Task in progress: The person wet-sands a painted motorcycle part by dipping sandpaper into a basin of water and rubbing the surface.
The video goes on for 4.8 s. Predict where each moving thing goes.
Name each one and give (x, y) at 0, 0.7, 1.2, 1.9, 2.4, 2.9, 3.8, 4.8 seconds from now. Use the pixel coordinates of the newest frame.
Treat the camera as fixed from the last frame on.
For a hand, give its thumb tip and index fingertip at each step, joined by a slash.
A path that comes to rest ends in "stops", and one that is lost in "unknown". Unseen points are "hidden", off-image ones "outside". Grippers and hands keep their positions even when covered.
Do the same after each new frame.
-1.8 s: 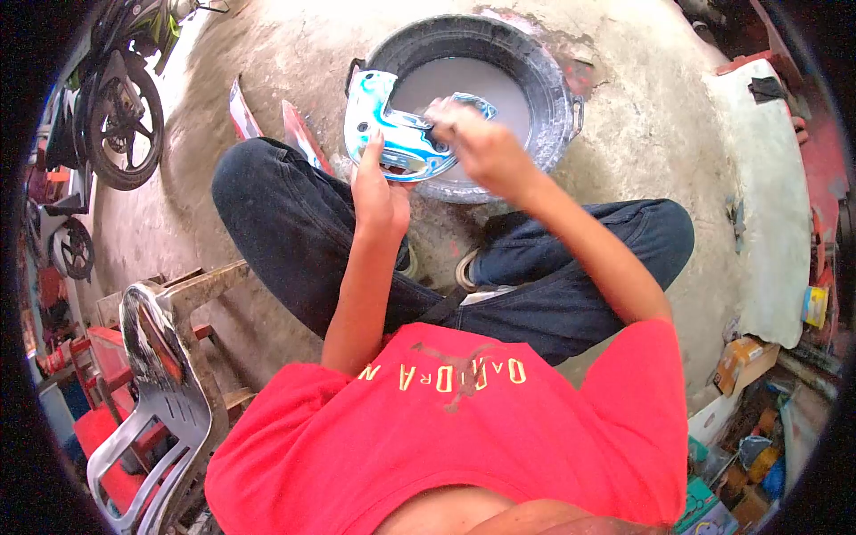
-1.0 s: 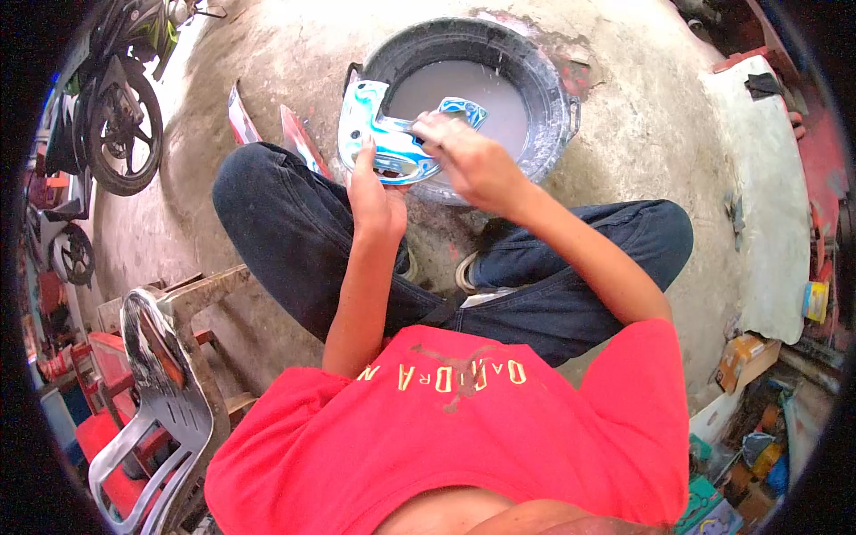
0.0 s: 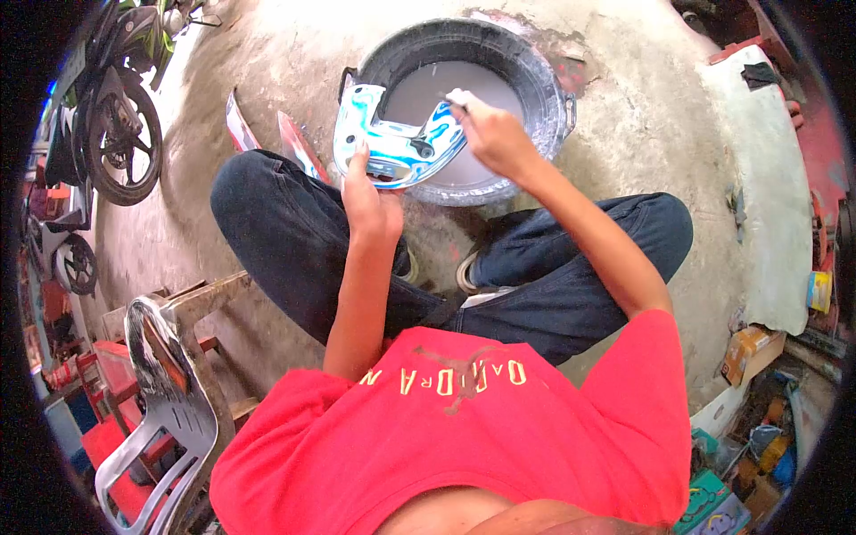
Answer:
dark sandpaper piece: (456, 103) (457, 100) (434, 128) (438, 124) (447, 99) (461, 109) (447, 123) (447, 91)
right hand: (457, 119)/(451, 104) (459, 116)/(454, 101) (418, 164)/(403, 144) (431, 148)/(420, 125) (444, 124)/(434, 104) (448, 127)/(442, 105) (430, 160)/(413, 133) (468, 115)/(445, 96)

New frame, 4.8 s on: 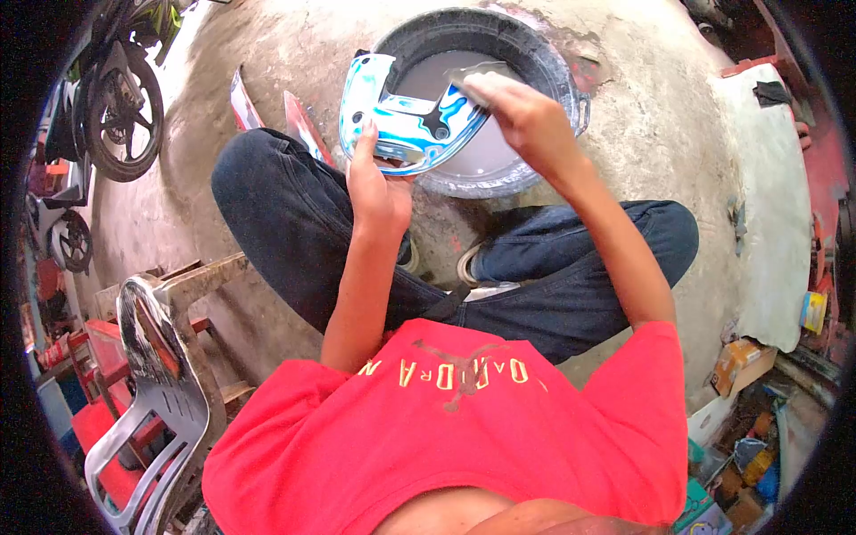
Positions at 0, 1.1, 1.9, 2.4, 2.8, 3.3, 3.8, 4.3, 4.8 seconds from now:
blue and white U-shaped motorcycle panel: (405, 128) (413, 109) (410, 115) (428, 118) (431, 116) (437, 121) (418, 115) (421, 124) (404, 125)
dark sandpaper piece: (469, 80) (466, 78) (444, 131) (467, 84) (501, 75) (527, 105) (530, 98) (465, 116) (441, 118)
left hand: (367, 120)/(377, 103) (409, 123)/(395, 101) (399, 120)/(413, 104) (388, 117)/(423, 104) (384, 118)/(416, 104) (386, 116)/(401, 101) (396, 122)/(402, 101) (394, 123)/(407, 103) (368, 116)/(387, 93)
right hand: (490, 107)/(467, 85) (494, 107)/(473, 85) (465, 155)/(439, 133) (487, 114)/(475, 89) (511, 92)/(502, 77) (529, 67)/(509, 76) (545, 70)/(525, 76) (476, 129)/(467, 105) (462, 154)/(435, 130)

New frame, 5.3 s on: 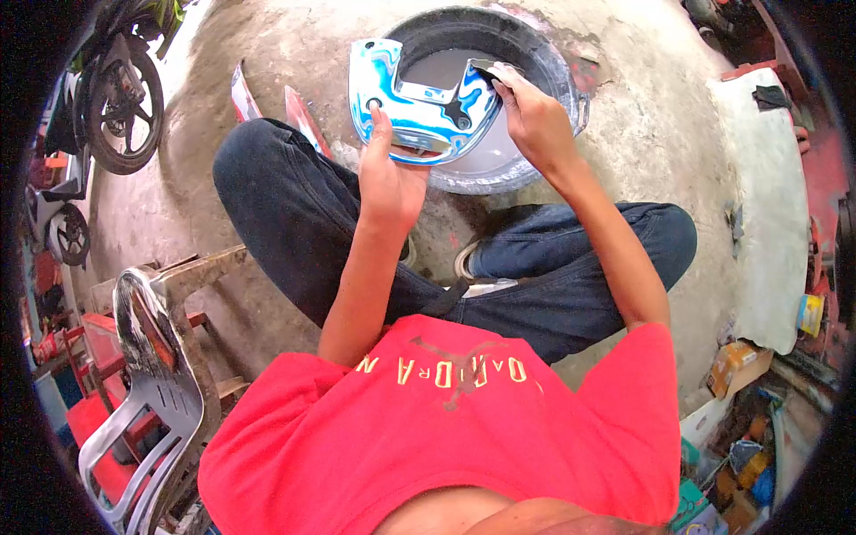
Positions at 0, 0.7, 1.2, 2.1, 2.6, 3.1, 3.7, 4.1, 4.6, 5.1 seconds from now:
blue and white U-shaped motorcycle panel: (419, 115) (413, 119) (413, 118) (410, 120) (444, 119) (422, 106) (422, 102) (415, 101) (409, 100) (398, 99)
dark sandpaper piece: (487, 75) (483, 75) (484, 82) (438, 114) (510, 80) (457, 103) (464, 84) (459, 89) (452, 91) (432, 94)
left hand: (370, 109)/(394, 89) (358, 112)/(385, 92) (362, 111)/(392, 92) (384, 113)/(409, 98) (413, 110)/(430, 100) (423, 117)/(428, 103) (426, 122)/(422, 100) (423, 123)/(427, 102) (418, 122)/(418, 96) (405, 121)/(407, 98)
right hand: (499, 100)/(483, 75) (504, 100)/(485, 80) (489, 109)/(472, 85) (461, 142)/(438, 120) (518, 67)/(515, 60) (454, 135)/(447, 103) (444, 122)/(440, 85) (442, 121)/(441, 85) (438, 125)/(433, 92) (430, 130)/(423, 99)

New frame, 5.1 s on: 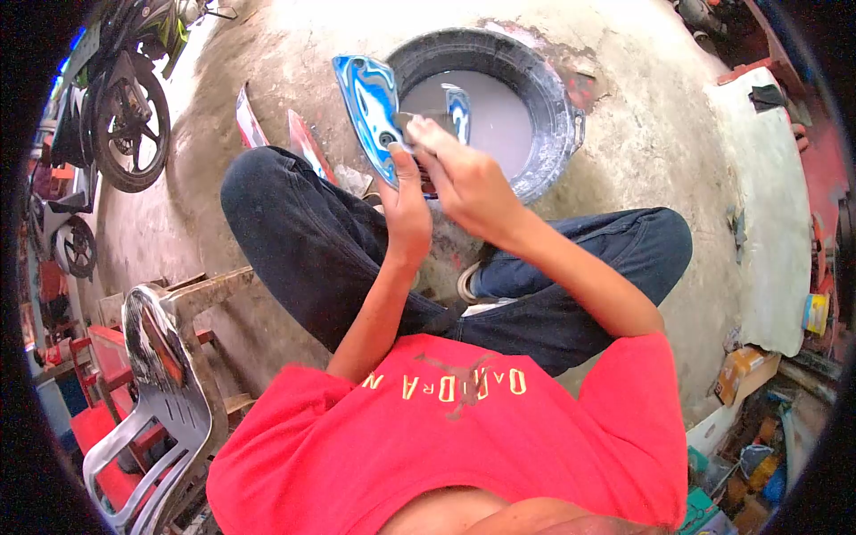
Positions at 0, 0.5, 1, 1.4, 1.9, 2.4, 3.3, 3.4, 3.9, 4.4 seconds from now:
blue and white U-shaped motorcycle panel: (393, 130) (403, 128) (403, 129) (408, 145) (419, 139) (409, 137) (406, 69) (408, 63) (415, 85) (414, 92)
dark sandpaper piece: (424, 124) (439, 119) (439, 117) (419, 121) (518, 126) (503, 108) (452, 53) (441, 53) (456, 78) (452, 75)
left hand: (400, 151)/(402, 128) (409, 150)/(412, 126) (410, 154)/(409, 130) (385, 143)/(393, 123) (371, 140)/(389, 116) (362, 141)/(388, 123) (374, 50)/(396, 46) (386, 42)/(409, 39) (377, 68)/(399, 65) (369, 75)/(402, 68)
right hand: (423, 160)/(417, 129) (431, 150)/(422, 123) (427, 143)/(420, 115) (433, 141)/(428, 123) (513, 103)/(506, 111) (462, 156)/(460, 146) (467, 52)/(457, 39) (456, 75)/(442, 50) (468, 82)/(460, 63) (464, 107)/(450, 84)

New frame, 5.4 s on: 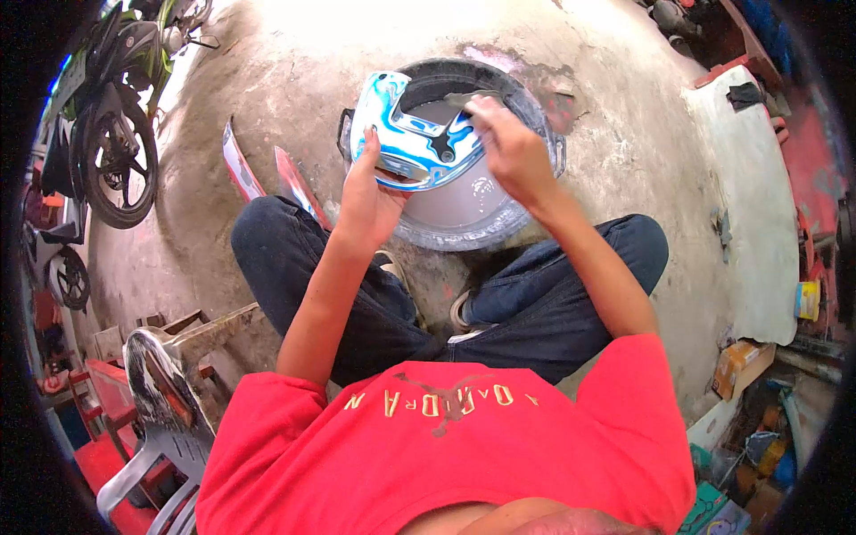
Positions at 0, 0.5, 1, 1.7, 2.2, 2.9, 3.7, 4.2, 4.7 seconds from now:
dark sandpaper piece: (464, 104) (426, 147) (474, 95) (473, 104) (437, 138) (468, 119) (434, 151) (478, 103) (438, 138)
left hand: (372, 131)/(395, 119) (367, 128)/(392, 115) (364, 127)/(390, 115) (365, 132)/(386, 121) (378, 137)/(388, 125) (400, 134)/(401, 119) (393, 136)/(401, 124) (389, 126)/(421, 120) (395, 126)/(411, 115)
right hand: (482, 129)/(471, 105) (444, 175)/(424, 153) (491, 116)/(482, 97) (487, 138)/(469, 110) (458, 170)/(434, 146) (475, 150)/(460, 124) (454, 178)/(435, 157) (493, 130)/(487, 111) (457, 174)/(439, 147)

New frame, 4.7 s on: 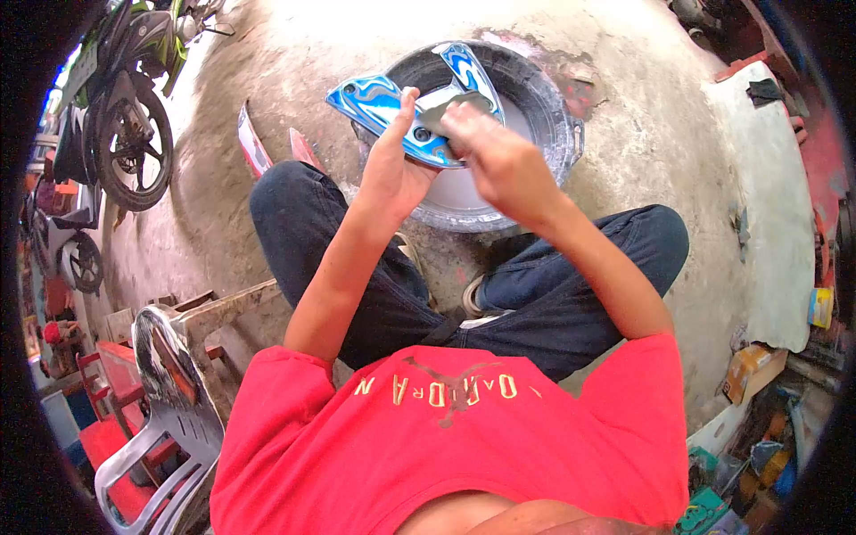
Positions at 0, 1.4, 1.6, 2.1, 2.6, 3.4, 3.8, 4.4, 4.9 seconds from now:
blue and white U-shaped motorcycle panel: (428, 124) (425, 118) (444, 123) (419, 120) (438, 120) (467, 126) (437, 108) (452, 173) (444, 180)
dark sandpaper piece: (449, 110) (438, 134) (478, 85) (443, 128) (471, 93) (531, 96) (489, 145) (450, 100) (441, 121)
left hand: (405, 98)/(422, 88) (407, 100)/(416, 93) (409, 102)/(418, 91) (383, 93)/(419, 91) (386, 94)/(426, 91) (421, 110)/(437, 95) (406, 100)/(416, 86) (459, 152)/(456, 130) (457, 164)/(455, 136)
right hand: (469, 147)/(450, 119) (462, 167)/(433, 142) (494, 122)/(476, 92) (468, 160)/(439, 132) (489, 130)/(466, 99) (520, 83)/(511, 100) (498, 104)/(483, 114) (484, 124)/(463, 95) (469, 144)/(446, 114)

